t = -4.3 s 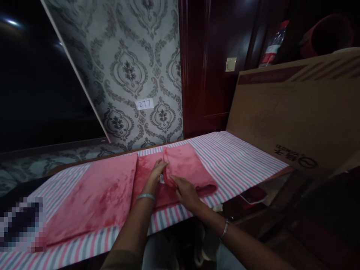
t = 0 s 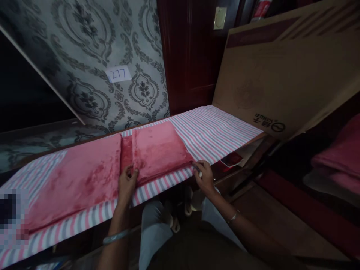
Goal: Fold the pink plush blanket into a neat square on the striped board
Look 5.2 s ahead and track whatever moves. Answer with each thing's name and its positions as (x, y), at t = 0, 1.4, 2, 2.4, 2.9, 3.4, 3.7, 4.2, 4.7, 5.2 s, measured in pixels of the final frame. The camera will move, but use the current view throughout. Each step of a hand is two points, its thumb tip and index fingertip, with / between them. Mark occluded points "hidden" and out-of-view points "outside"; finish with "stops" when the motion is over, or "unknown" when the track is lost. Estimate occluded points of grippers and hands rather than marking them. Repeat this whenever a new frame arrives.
pink plush blanket: (120, 168) (119, 168) (119, 168) (120, 167) (124, 156) (129, 155) (130, 153) (130, 155) (128, 159) (123, 165)
left hand: (137, 169)/(134, 165) (137, 169)/(135, 165) (137, 170)/(134, 166) (136, 169)/(133, 165) (165, 125)/(166, 124) (172, 125)/(170, 124) (168, 119)/(167, 118) (170, 121)/(168, 119) (167, 163)/(167, 164) (169, 170)/(175, 166)
right hand: (196, 170)/(191, 164) (192, 164)/(188, 158) (191, 160)/(189, 159) (193, 163)/(191, 163) (192, 163)/(190, 162) (193, 164)/(191, 163) (195, 163)/(193, 163) stops

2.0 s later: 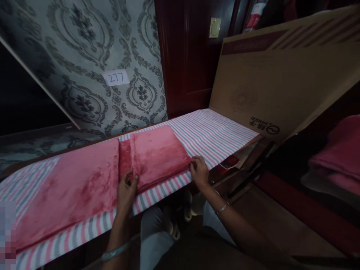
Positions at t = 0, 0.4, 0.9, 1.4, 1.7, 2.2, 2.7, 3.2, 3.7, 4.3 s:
pink plush blanket: (119, 174) (120, 173) (124, 162) (129, 161) (130, 159) (130, 160) (129, 165) (123, 171) stops
left hand: (138, 175)/(134, 171) (137, 174)/(132, 171) (165, 129)/(165, 128) (171, 128)/(169, 128) (167, 122)/(166, 122) (169, 124)/(167, 123) (169, 167)/(169, 168) (170, 175)/(176, 170) (165, 172)/(169, 171) (167, 174)/(170, 171)
right hand: (193, 163)/(190, 163) (195, 167)/(193, 167) (194, 167)/(191, 166) (195, 167)/(193, 167) stops

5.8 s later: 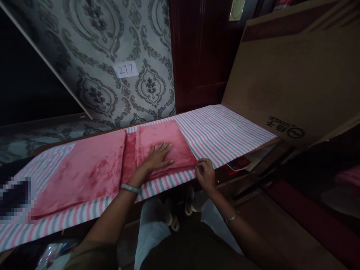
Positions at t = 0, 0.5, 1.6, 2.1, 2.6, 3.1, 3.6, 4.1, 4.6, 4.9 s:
left hand: (174, 162)/(173, 146) (167, 163)/(165, 147) (170, 178)/(173, 162) (170, 179)/(174, 163) (165, 171)/(168, 159) (156, 167)/(153, 154) (156, 164)/(153, 153) (142, 159)/(139, 163) (139, 157)/(137, 161) (139, 153)/(137, 158)

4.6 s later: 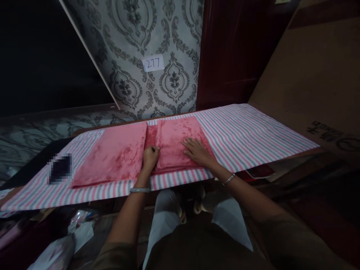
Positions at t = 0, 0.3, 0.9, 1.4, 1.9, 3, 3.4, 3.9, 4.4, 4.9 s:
left hand: (159, 147)/(157, 151) (160, 144)/(157, 148) (160, 141)/(157, 145) (158, 148)/(155, 149) (163, 155)/(157, 155) (160, 145)/(154, 147) (159, 154)/(153, 155) stops
right hand: (183, 150)/(181, 143) (180, 160)/(178, 149) (182, 160)/(178, 159) (180, 160)/(176, 160) (180, 161)/(175, 159) (196, 159)/(192, 157) (199, 161)/(195, 160) (207, 164)/(201, 162) stops

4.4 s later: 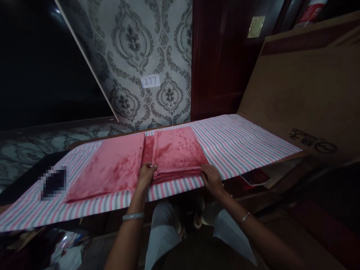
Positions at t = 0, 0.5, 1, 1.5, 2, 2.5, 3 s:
right hand: (202, 172)/(197, 170) (202, 173)/(197, 170) (202, 172)/(197, 170) (205, 173)/(200, 172) (180, 137)/(177, 136) (163, 134)/(164, 135) (161, 133)/(162, 135)

